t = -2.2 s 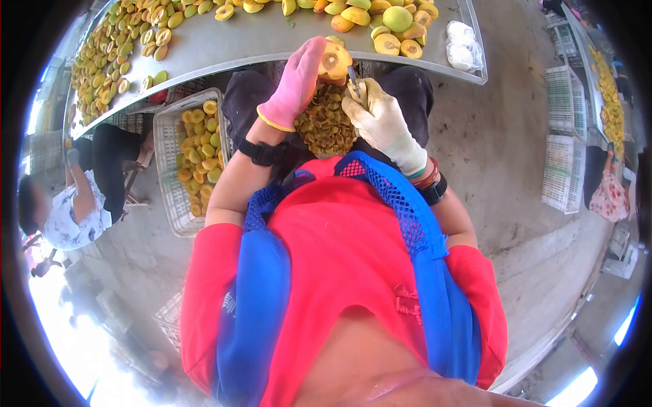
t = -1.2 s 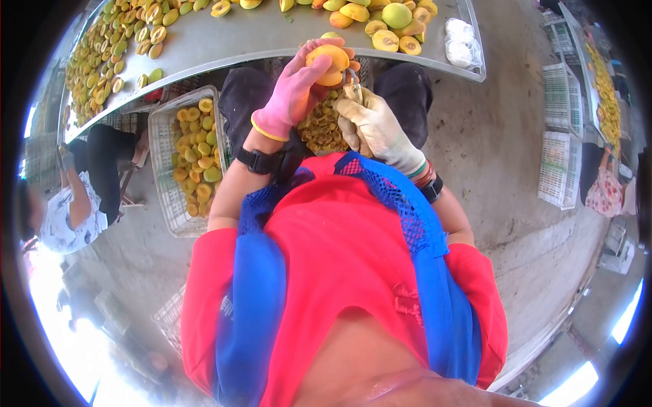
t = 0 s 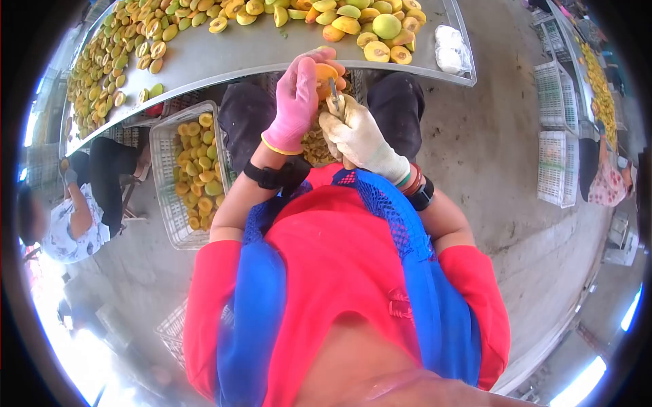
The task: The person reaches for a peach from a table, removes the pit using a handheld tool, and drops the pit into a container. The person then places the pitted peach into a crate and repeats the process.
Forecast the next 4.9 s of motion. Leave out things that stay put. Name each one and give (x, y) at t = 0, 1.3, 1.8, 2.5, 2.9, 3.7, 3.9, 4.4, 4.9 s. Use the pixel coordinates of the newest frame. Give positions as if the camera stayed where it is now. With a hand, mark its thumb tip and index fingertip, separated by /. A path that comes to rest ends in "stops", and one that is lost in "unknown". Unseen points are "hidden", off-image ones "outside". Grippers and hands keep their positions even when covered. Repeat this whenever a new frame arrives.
metal pitting tool: (334, 94) (338, 83) (337, 104) (328, 110) (332, 114) (351, 105) (344, 76) (326, 64) (321, 78)
orange peach half: (324, 79) (327, 77) (333, 87) (235, 107) hidden hidden hidden hidden hidden
yellow peach half: hidden hidden hidden hidden hidden (273, 14) (282, 18) (312, 60) (300, 70)
left hand: (309, 59)/(329, 55) (321, 83)/(324, 52) (316, 74)/(340, 75) (212, 98)/(231, 92) (185, 170)/(179, 176) (280, 17)/(273, 18) (273, 22)/(282, 21) (297, 40)/(315, 36) (278, 47)/(313, 48)
right hand: (322, 118)/(326, 118) (324, 103)/(327, 98) (325, 124)/(337, 127) (321, 133)/(320, 131) (326, 130)/(332, 131) (341, 111)/(345, 114) (337, 86)/(338, 86) (327, 76)/(329, 57) (325, 93)/(332, 85)

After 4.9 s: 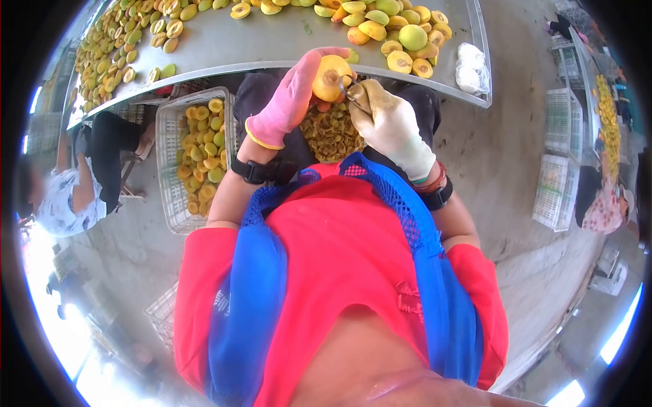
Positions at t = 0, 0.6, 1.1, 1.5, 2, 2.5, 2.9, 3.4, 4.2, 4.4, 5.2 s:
metal pitting tool: (349, 89) (344, 95) (347, 84) (343, 94) (338, 102) (338, 122) (340, 117) (347, 104) (367, 89) (370, 94) (359, 75)
yellow peach half: (331, 78) (341, 84) (345, 67) (338, 80) (337, 86) (343, 103) (231, 73) hidden hidden hidden hidden
yellow peach half: hidden hidden hidden hidden hidden hidden hidden hidden (327, 5) (334, 12) (335, 61)
left hand: (313, 52)/(346, 56) (335, 55)/(350, 77) (330, 54)/(349, 55) (311, 39)/(352, 67) (325, 49)/(352, 71) (344, 82)/(357, 97) (216, 61)/(230, 62) (291, 29)/(286, 22) (325, 2)/(312, 12) (332, 9)/(321, 13) (341, 51)/(352, 43)
right hand: (352, 104)/(360, 97) (347, 113)/(352, 103) (340, 104)/(344, 102) (334, 113)/(338, 118) (326, 120)/(335, 126) (323, 141)/(333, 144) (331, 133)/(337, 136) (352, 125)/(353, 122) (365, 102)/(369, 98) (368, 102)/(373, 98) (352, 95)/(361, 87)

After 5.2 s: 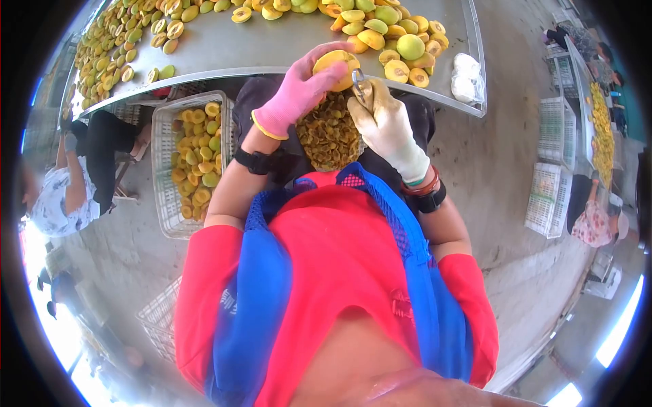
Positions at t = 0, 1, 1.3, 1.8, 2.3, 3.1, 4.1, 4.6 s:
metal pitting tool: (359, 84) (358, 101) (349, 106) (343, 115) (331, 132) (343, 118) (362, 89) (355, 103)
yellow peach half: (336, 69) (351, 90) (348, 93) (344, 95) (332, 109) hidden hidden hidden
orange peach half: hidden hidden hidden hidden hidden (336, 22) (344, 81) (335, 100)
left hand: (342, 60)/(352, 52) (325, 61)/(371, 75) (326, 60)/(366, 84) (323, 64)/(361, 89) (315, 75)/(344, 98) (323, 31)/(311, 17) (335, 62)/(354, 58) (325, 80)/(352, 77)
right hand: (351, 104)/(360, 96) (341, 119)/(345, 120) (340, 127)/(343, 123) (329, 133)/(335, 137) (317, 152)/(326, 158) (341, 137)/(344, 134) (354, 100)/(359, 84) (343, 120)/(354, 120)

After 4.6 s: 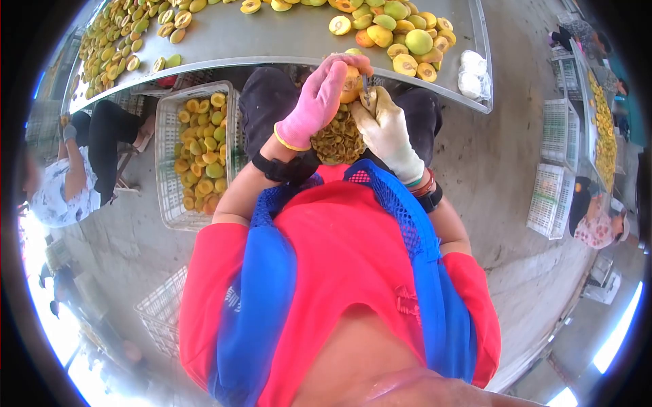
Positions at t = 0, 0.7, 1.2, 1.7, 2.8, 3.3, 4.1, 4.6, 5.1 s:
metal pitting tool: (367, 91) (356, 110) (354, 122) (343, 120) (325, 94) (363, 100) (456, 25) (419, 22) (420, 13)
orange peach half: (348, 84) (358, 90) (358, 103) (212, 89) hidden hidden hidden hidden hidden
large orange peach half: (380, 35) (380, 35) (380, 35) (380, 35) (380, 35) (380, 35) (380, 35) (368, 36) (343, 29)
large yellow-green peach half: (419, 42) (419, 42) (419, 42) (419, 42) (419, 42) (419, 42) (419, 42) (403, 50) (368, 49)
left hand: (340, 64)/(365, 64) (349, 72)/(366, 79) (359, 92)/(367, 93) (194, 82)/(202, 77) (235, 173)/(233, 178) (217, 155)/(210, 156) (311, 37)/(296, 22) stops
right hand: (354, 107)/(365, 108) (346, 119)/(351, 121) (345, 135)/(348, 139) (336, 136)/(338, 137) (323, 105)/(329, 98) (358, 114)/(366, 109) (452, 30)/(460, 24) (413, 21)/(422, 18) (411, 13)/(418, 14)

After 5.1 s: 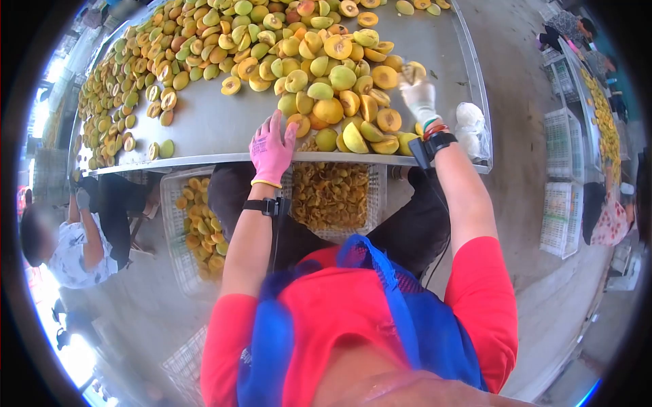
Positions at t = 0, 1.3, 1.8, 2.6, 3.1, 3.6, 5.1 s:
metal pitting tool: (407, 73) (391, 68) (428, 82) (393, 176) (370, 190) (364, 193) (353, 204)
large orange peach half: (328, 111) (328, 111) (328, 111) (344, 165) (352, 176) (358, 180) (339, 183)
left hand: (292, 126)/(277, 112) (292, 127)/(281, 120) (291, 128)/(281, 121) (334, 168)/(346, 152) (332, 180)/(352, 161) (349, 189)/(357, 175) (312, 172)/(348, 170)
right hand: (397, 76)/(405, 74) (381, 83)/(391, 72) (405, 82)/(411, 81) (376, 191)/(377, 183) (364, 213)/(361, 210) (359, 213)/(367, 205) (348, 225)/(347, 216)

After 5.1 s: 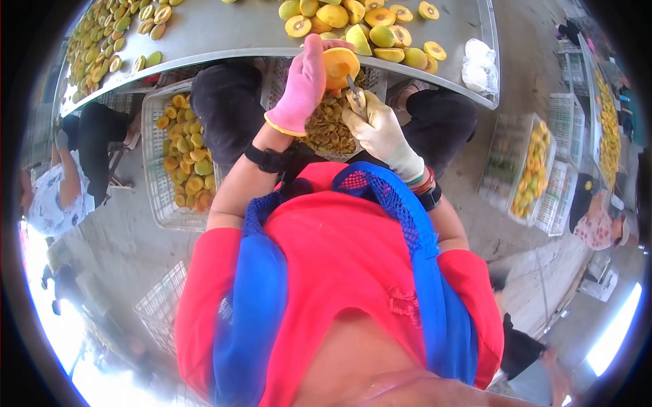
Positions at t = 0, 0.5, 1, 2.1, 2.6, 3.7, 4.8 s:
metal pitting tool: (354, 91) (339, 96) (341, 110) (371, 105) (381, 84) (374, 78) (366, 91)
large yellow-green peach half: (359, 40) (359, 40) (359, 40) (357, 37) (360, 49) (379, 56) (373, 70)
left hand: (314, 34)/(352, 52) (320, 50)/(349, 55) (291, 44)/(331, 45) (362, 45)/(344, 18) (360, 56)/(364, 24) (361, 36)/(384, 40) (362, 45)/(379, 54)
right hand: (345, 114)/(344, 105) (328, 114)/(329, 111) (336, 135)/(340, 137) (367, 118)/(373, 115) (373, 106)/(376, 102) (359, 100)/(360, 96) (354, 112)/(357, 113)

